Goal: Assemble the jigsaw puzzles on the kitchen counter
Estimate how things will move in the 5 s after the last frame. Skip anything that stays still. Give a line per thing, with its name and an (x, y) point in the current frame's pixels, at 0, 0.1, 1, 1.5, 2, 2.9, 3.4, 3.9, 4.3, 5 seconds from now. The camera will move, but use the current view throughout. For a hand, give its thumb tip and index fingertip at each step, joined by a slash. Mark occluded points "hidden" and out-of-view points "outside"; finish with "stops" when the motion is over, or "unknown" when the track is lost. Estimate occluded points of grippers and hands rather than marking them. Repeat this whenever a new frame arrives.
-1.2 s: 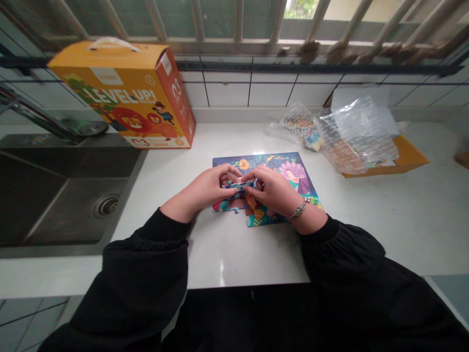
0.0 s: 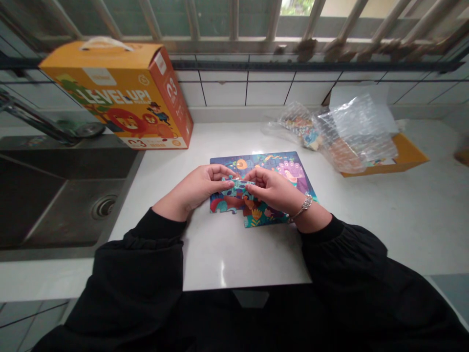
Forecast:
teal leaf-patterned puzzle piece: (239, 186) (237, 186) (239, 182) (237, 184) (237, 191) (228, 223) stops
left hand: (238, 187)/(235, 179) (237, 185)/(234, 177) (236, 184)/(232, 176) (237, 183)/(232, 175) (238, 194)/(233, 183) (224, 221)/(225, 214) (225, 219)/(223, 212) (224, 220)/(220, 212) (228, 219)/(222, 211) (230, 216)/(225, 210)
right hand: (243, 187)/(244, 186) (242, 192)/(240, 188) (244, 183)/(252, 170) (242, 187)/(247, 179) (240, 192)/(246, 186) (235, 217)/(238, 214) (242, 233)/(244, 216) (243, 234)/(243, 214) (243, 221)/(243, 216) (245, 222)/(243, 214)

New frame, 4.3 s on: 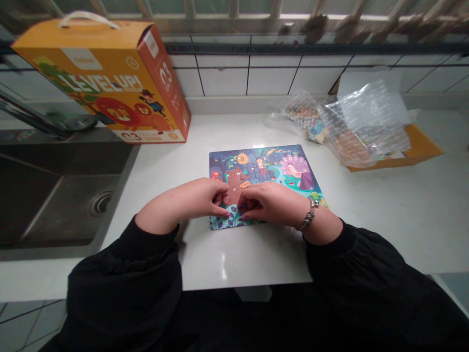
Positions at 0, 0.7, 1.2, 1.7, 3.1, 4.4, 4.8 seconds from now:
assembled blue forest jigsaw puzzle: (262, 181) (262, 181) (262, 181) (262, 181) (258, 181) (255, 164) (245, 144)
clear printed plastic bag: (298, 115) (298, 115) (298, 115) (298, 115) (298, 115) (298, 118) (284, 127)
stack of yellow-green puzzle pieces: (310, 122) (310, 122) (310, 122) (310, 122) (310, 122) (301, 121) (289, 127)
left hand: (228, 216)/(222, 208) (231, 213)/(226, 207) (217, 209)/(212, 204) (223, 213)/(213, 203) (270, 217)/(264, 185) (257, 198)/(260, 171) (245, 171)/(248, 152)
right hand: (244, 218)/(244, 213) (246, 220)/(244, 211) (250, 217)/(245, 212) (247, 218)/(244, 210) (268, 168)/(274, 169) (314, 137)/(308, 127) (321, 140)/(306, 139)

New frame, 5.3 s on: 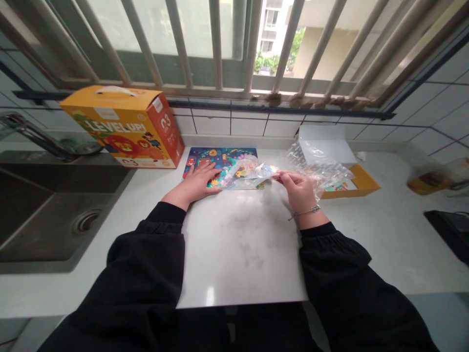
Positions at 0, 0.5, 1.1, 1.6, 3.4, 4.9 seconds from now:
clear printed plastic bag: (248, 174) (247, 181) (250, 188) (252, 186) (259, 204) (264, 211)
stack of yellow-green puzzle pieces: (249, 173) (243, 179) (242, 181) (245, 183) (247, 200) (250, 213)
left hand: (219, 189)/(221, 171) (212, 170)/(217, 173) (255, 217)/(237, 208) (248, 213)/(242, 222) (234, 187)/(234, 184) (245, 198)/(237, 186)
right hand: (280, 174)/(274, 177) (268, 183)/(267, 190) (279, 184)/(278, 204) (252, 203)/(246, 192) (255, 188)/(250, 187) (246, 200)/(240, 193)

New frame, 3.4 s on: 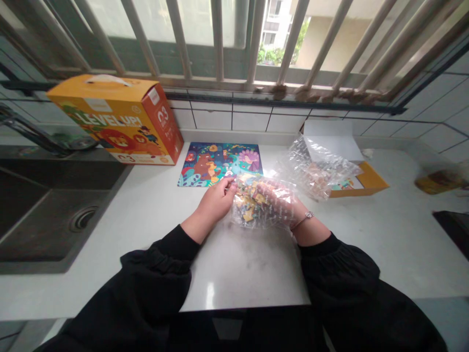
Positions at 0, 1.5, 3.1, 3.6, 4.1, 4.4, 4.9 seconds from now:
clear printed plastic bag: (262, 202) (267, 210) (269, 209) (267, 210) (227, 177) (213, 168) (308, 148)
stack of yellow-green puzzle pieces: (249, 198) (253, 213) (250, 206) (250, 204) (264, 194) (264, 209) (264, 238)
left hand: (235, 185)/(236, 181) (247, 197)/(239, 184) unknown
right hand: (257, 186)/(252, 185) (248, 199)/(242, 191) (250, 224)/(242, 187) (239, 223)/(236, 188) (250, 215)/(260, 181) (272, 241)/(255, 197) (295, 264)/(254, 240)

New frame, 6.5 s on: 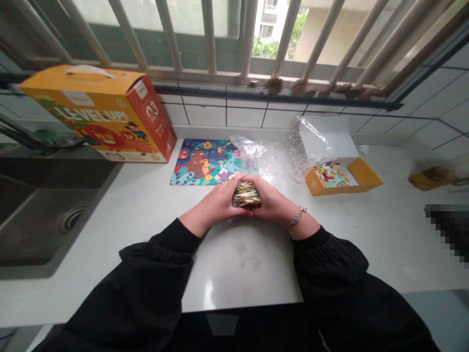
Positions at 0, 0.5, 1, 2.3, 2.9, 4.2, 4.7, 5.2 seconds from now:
clear printed plastic bag: (264, 158) (264, 158) (277, 159) (282, 158) stops
left hand: (250, 215)/(250, 177) (248, 207)/(248, 188) (249, 209)/(249, 187) (245, 199)/(237, 183) (239, 189)/(237, 179) (242, 210)/(245, 185) (251, 217)/(246, 179) (248, 207)/(245, 188)
right hand: (242, 212)/(240, 182) (249, 194)/(246, 172) (279, 172)/(282, 148) (247, 197)/(249, 182) (249, 193)/(254, 191) (248, 208)/(250, 178) (241, 214)/(239, 182) (243, 214)/(244, 187)

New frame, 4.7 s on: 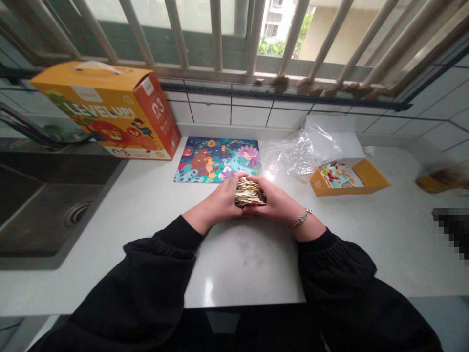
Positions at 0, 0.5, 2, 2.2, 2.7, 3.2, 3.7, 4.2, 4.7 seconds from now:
left hand: (254, 216)/(250, 178) (252, 205)/(249, 187) (246, 214)/(253, 177) (250, 217)/(253, 177) (256, 216)/(256, 180) (248, 215)/(254, 178) (245, 214)/(254, 174) (238, 214)/(256, 177) (240, 212)/(255, 175)
right hand: (244, 212)/(243, 181) (247, 212)/(248, 185) (245, 215)/(247, 179) (245, 214)/(247, 178) (244, 207)/(247, 181) (246, 215)/(245, 182) (247, 216)/(241, 186) (254, 214)/(241, 192) (251, 215)/(245, 186)

